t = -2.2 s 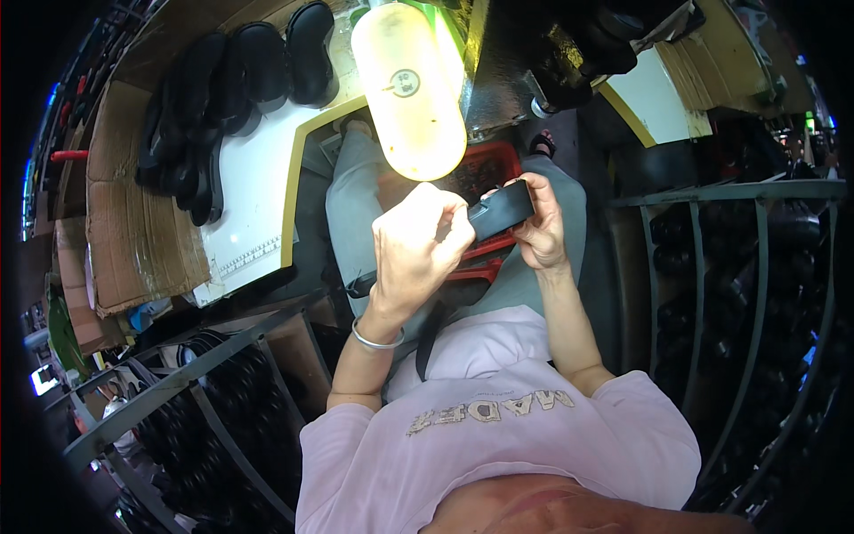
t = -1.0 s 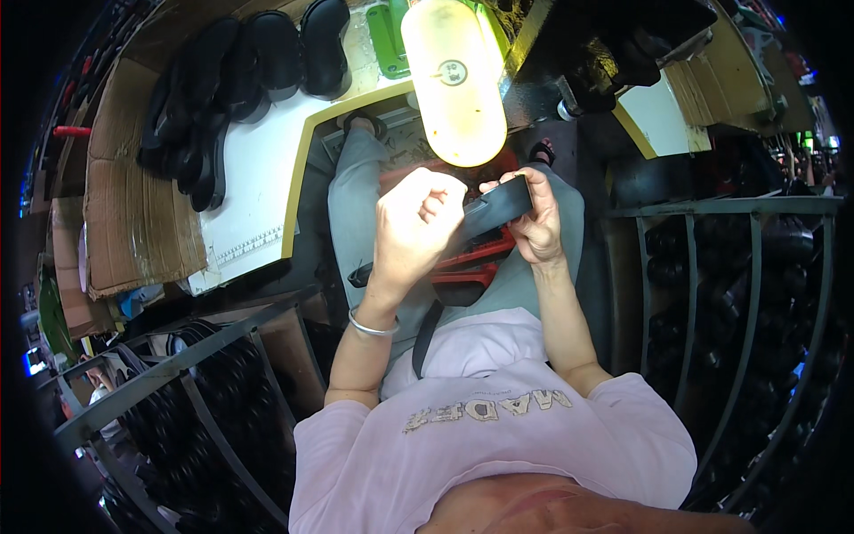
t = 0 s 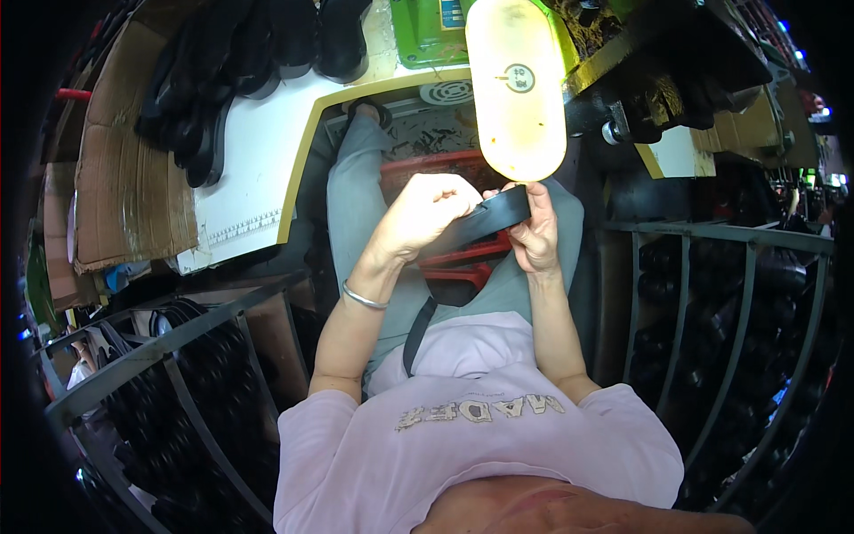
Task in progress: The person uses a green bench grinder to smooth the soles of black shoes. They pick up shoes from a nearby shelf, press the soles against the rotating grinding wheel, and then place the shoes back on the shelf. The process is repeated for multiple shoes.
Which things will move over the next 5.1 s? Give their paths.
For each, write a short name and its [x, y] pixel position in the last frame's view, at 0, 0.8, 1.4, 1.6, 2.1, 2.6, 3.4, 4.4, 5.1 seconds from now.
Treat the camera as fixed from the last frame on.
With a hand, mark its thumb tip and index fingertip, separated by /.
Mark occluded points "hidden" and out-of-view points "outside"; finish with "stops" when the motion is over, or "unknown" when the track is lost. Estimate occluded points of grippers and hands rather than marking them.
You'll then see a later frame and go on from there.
black shoe sole: [456, 230] [399, 200] [404, 205] [402, 201] [406, 198] [439, 223] hidden hidden hidden
black shoe sole: [342, 32] [342, 32] [342, 32] [342, 32] [342, 32] [336, 25] [511, 219] [574, 178] [551, 175]
left hand: [470, 204]/[479, 208] [435, 211]/[413, 187] [446, 214]/[429, 194] [452, 217]/[438, 200] [468, 218]/[458, 199] [354, 95]/[348, 77] [505, 227]/[488, 186] [506, 212]/[480, 161] [480, 210]/[453, 164]
right hand: [510, 229]/[519, 184] [478, 203]/[480, 148] [471, 190]/[488, 144] [478, 192]/[494, 143] [494, 199]/[515, 149] [495, 222]/[506, 202] [548, 239]/[543, 216] [646, 157]/[659, 127] [629, 145]/[641, 127]

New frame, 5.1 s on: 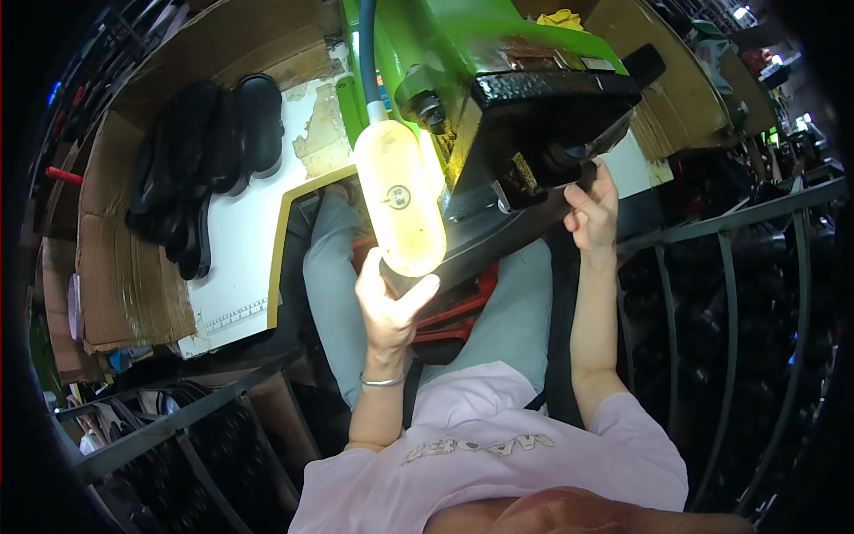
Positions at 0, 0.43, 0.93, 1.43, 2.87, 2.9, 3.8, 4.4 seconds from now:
black shoe sole: [491, 236] [449, 257] [412, 275] [412, 269] [472, 262] [474, 261] [485, 237] [517, 228]
left hand: [435, 279]/[405, 243] [379, 298]/[353, 251] [351, 313]/[320, 281] [354, 289]/[321, 270] [459, 241]/[448, 246] [460, 241]/[450, 245] [414, 263]/[398, 241] [461, 241]/[450, 244]
right hand: [566, 184]/[577, 163] [528, 215]/[541, 196] [485, 239]/[503, 211] [473, 236]/[485, 211] [437, 318]/[432, 282] [438, 326]/[431, 291] [549, 238]/[565, 199] [584, 215]/[598, 180]

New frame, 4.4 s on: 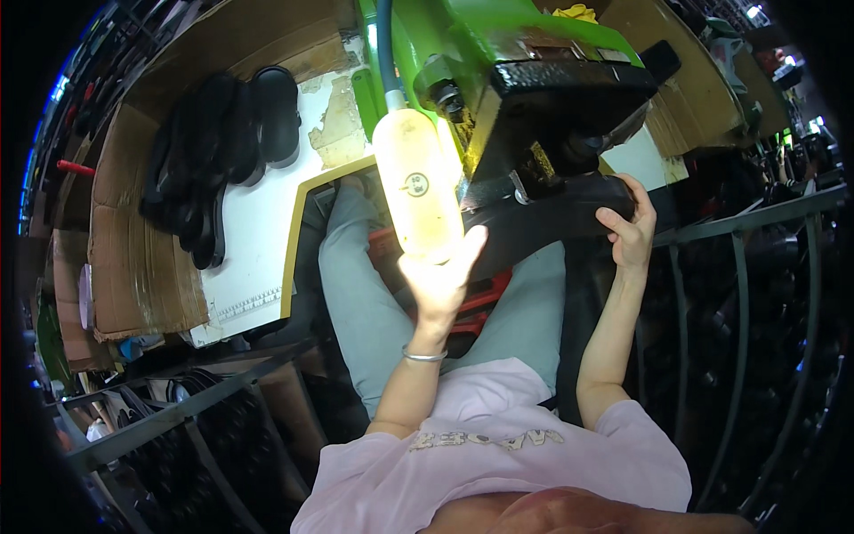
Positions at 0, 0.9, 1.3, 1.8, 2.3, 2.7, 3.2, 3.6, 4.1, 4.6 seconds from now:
black shoe sole: [534, 222] [477, 231] [494, 224] [446, 248] [455, 237] [457, 241] [521, 254] [524, 62] hidden hidden
black shoe sole: [276, 115] [276, 115] [276, 115] [276, 115] [276, 115] [276, 115] [276, 115] [276, 115] [316, 280] [489, 273]
left hand: [477, 233]/[467, 237] [429, 270]/[401, 251] [467, 239]/[437, 223] [395, 267]/[365, 270] [461, 254]/[424, 236] [447, 265]/[413, 260] [416, 282]/[403, 254] [295, 178]/[283, 162] [345, 306]/[294, 293] [503, 276]/[495, 253]
right hand: [600, 210]/[614, 176] [523, 236]/[547, 179] [546, 218]/[566, 165] [482, 252]/[521, 199] [482, 253]/[525, 205] [467, 260]/[504, 214] [521, 290]/[547, 231] [544, 104]/[551, 97] [512, 160]/[519, 112] [475, 323]/[471, 301]

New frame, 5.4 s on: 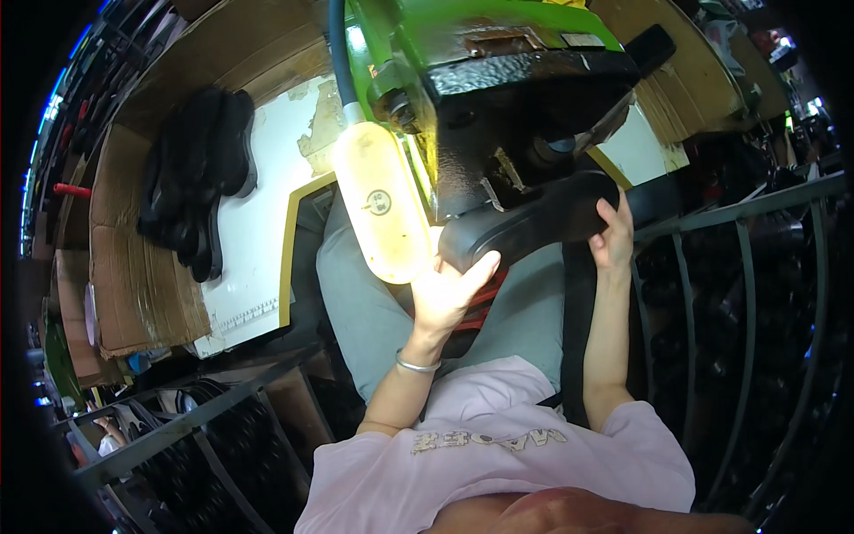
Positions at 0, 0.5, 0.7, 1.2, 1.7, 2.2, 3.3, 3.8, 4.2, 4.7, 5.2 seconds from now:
black shoe sole: [531, 222] [490, 239] [476, 243] [459, 252] [440, 263] [454, 240] [472, 258] [523, 234] [509, 228] [450, 253] [510, 203]
left hand: [496, 263]/[474, 230] [432, 286]/[408, 239] [413, 291]/[390, 251] [383, 299]/[370, 262] [368, 323]/[353, 291] [467, 235]/[440, 227] [469, 242]/[459, 233] [485, 244]/[470, 226] [443, 253]/[424, 234] [372, 284]/[353, 275] [492, 225]/[445, 208]
right hand: [599, 199]/[602, 179] [570, 197]/[582, 172] [559, 206]/[574, 181] [535, 215]/[551, 187] [493, 232]/[510, 197] [523, 218]/[538, 192] [453, 314]/[451, 275] [586, 229]/[594, 203] [587, 205]/[597, 162] [516, 235]/[533, 174] [578, 201]/[604, 150]

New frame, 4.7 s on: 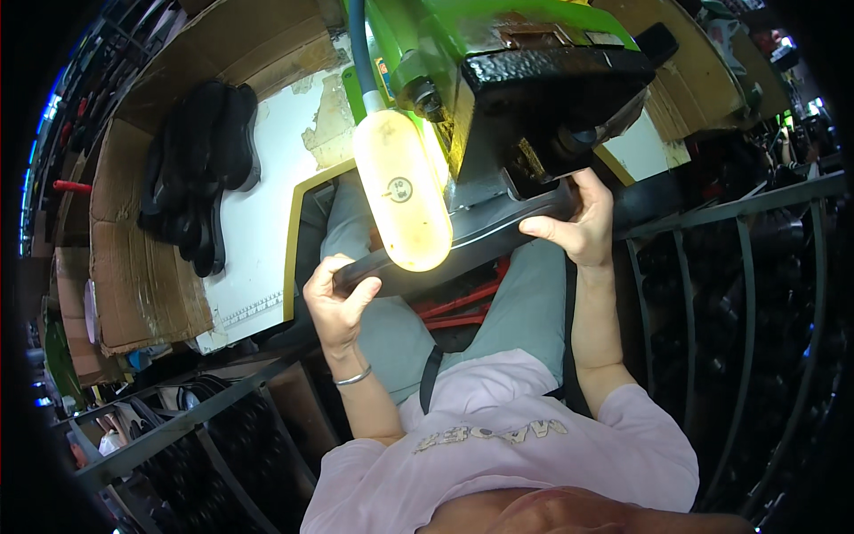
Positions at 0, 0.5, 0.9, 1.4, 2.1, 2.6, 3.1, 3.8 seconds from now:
black shoe sole: [460, 244] [519, 195] [480, 223] [509, 210] [468, 231] [440, 231] [438, 240] [442, 250]
left hand: [379, 276]/[360, 267] [500, 217]/[454, 200] [438, 248]/[388, 249] [466, 237]/[422, 240] [411, 255]/[370, 251] [470, 244]/[425, 223] [449, 258]/[406, 241] [438, 281]/[409, 275]
right hand: [524, 227]/[541, 167] [584, 195]/[610, 145] [534, 220]/[558, 165] [571, 199]/[593, 146] [526, 222]/[546, 159] [515, 231]/[535, 178] [496, 241]/[524, 188] [452, 265]/[490, 212]

